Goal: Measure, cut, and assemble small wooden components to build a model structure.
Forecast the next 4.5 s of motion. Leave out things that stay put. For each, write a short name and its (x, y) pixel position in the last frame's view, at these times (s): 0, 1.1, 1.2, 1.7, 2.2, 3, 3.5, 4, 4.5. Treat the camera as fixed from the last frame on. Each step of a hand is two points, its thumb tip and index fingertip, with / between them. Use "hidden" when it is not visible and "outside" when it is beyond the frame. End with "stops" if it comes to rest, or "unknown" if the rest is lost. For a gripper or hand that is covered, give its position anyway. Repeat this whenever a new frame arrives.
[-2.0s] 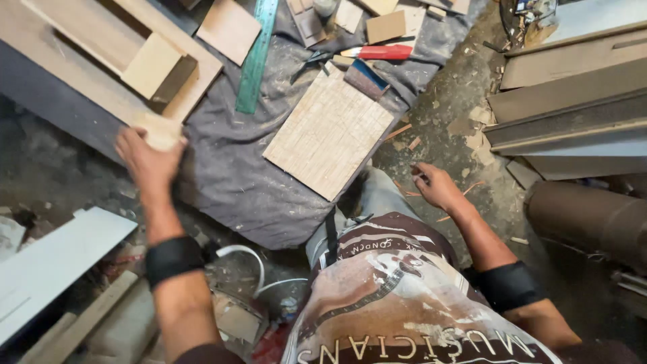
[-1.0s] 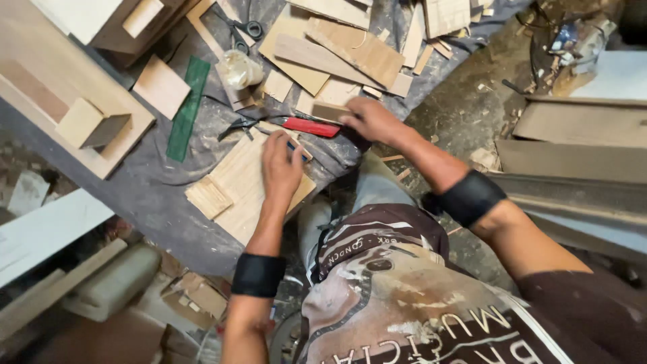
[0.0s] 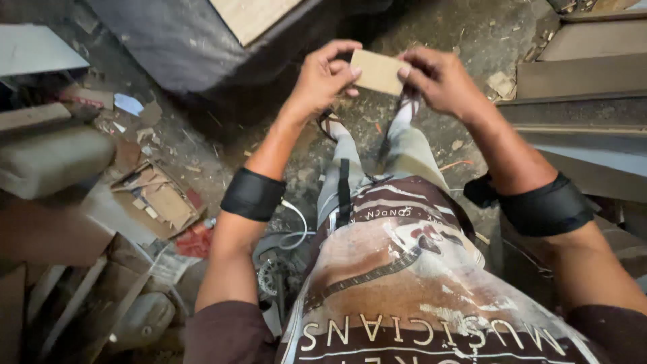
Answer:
small tan wooden rectangle: (379, 72) (374, 91) (374, 96) (342, 118) (380, 47) outside outside outside outside
left hand: (355, 63)/(360, 47) (363, 108)/(360, 83) (365, 117)/(362, 89) (354, 140)/(344, 127) (419, 63)/(411, 49) outside outside outside outside
right hand: (400, 72)/(395, 67) (434, 132)/(431, 106) (438, 141)/(434, 116) (476, 138)/(477, 122) outside outside outside outside outside

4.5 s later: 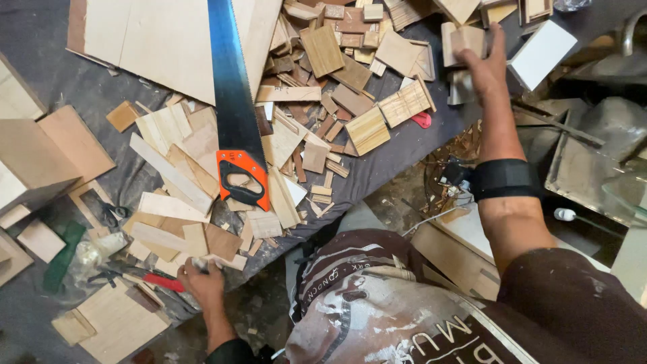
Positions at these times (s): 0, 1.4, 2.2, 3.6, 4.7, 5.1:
striped square wooden block: (368, 130) (357, 128) (363, 86) stops
small brown wooden box piece: (464, 44) (410, 48) (410, 48) (410, 48) hidden hidden
notched yellow plywood square: hidden hidden hidden (217, 312) (179, 338) (181, 343)
left hand: (212, 262)/(187, 257) (224, 268)/(214, 266) (310, 228)/(273, 219) (215, 312)/(225, 300) (185, 340)/(182, 340) outside
right hand: (453, 59)/(489, 18) (368, 152)/(350, 120) (332, 142)/(312, 137) (231, 299)/(223, 287) (199, 314)/(185, 303) (189, 319)/(171, 312)

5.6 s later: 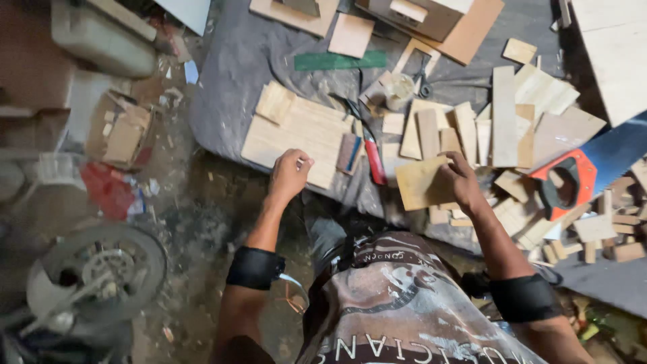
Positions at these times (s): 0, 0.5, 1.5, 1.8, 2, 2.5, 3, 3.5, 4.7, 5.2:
small tan wooden rectangle: (466, 168) (466, 168) (466, 168) (466, 168) (466, 168) (466, 168) (456, 135) hidden (560, 44) (560, 44)
notched yellow plywood square: (425, 183) (441, 167) (419, 119) stops
large pale yellow plywood square: (422, 129) (422, 129) (422, 129) (422, 129) (422, 129) (422, 129) (422, 129) (438, 120) (387, 134) (356, 111)
bunch of thin plywood strips: (438, 136) (438, 136) (438, 136) (438, 136) (438, 136) (438, 136) (440, 129) (464, 130) (494, 126) (494, 81)
tan rectangular plywood panel: (525, 135) (525, 135) (525, 135) (525, 135) (525, 135) (525, 135) (525, 135) (525, 135) (525, 135) (512, 97)
long whitish wooden slat: (503, 116) (503, 116) (503, 116) (503, 116) (503, 116) (503, 116) (503, 116) (503, 116) (503, 116) (513, 61)
left hand: (312, 161)/(307, 161) (303, 83)/(297, 85) outside (320, 33)/(319, 25) (338, 54)/(346, 39) (365, 59)/(369, 45) (403, 128)/(406, 119) (433, 131)/(427, 130) (360, 128)/(376, 100) (326, 107)/(337, 91)
right hand: (445, 166)/(443, 155) (469, 164)/(465, 160) (398, 157)/(409, 154) (348, 131)/(359, 125) (362, 113)/(372, 108) (452, 140)/(482, 147) (432, 143)/(474, 137) (453, 153)/(467, 141) (506, 144)/(511, 146) (494, 114)/(499, 115)

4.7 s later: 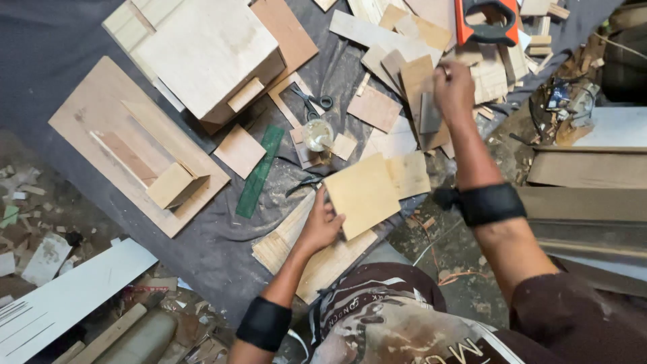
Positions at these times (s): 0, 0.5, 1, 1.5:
large pale yellow plywood square: (362, 195) (325, 211) (312, 218) (304, 216)
bunch of thin plywood strips: (414, 89) (378, 107) stops
tan rectangular plywood panel: (417, 28) (391, 38) (427, 7) (287, 159)
long whitish wooden slat: (384, 39) (359, 41) (350, 48) (350, 48)
left hand: (343, 216)/(324, 183) (308, 235)/(297, 211) (297, 243)/(288, 222) (228, 189)/(258, 170)
right hand: (438, 70)/(441, 63) (402, 80)/(407, 78) (458, 28)/(466, 13) (329, 148)/(332, 149)

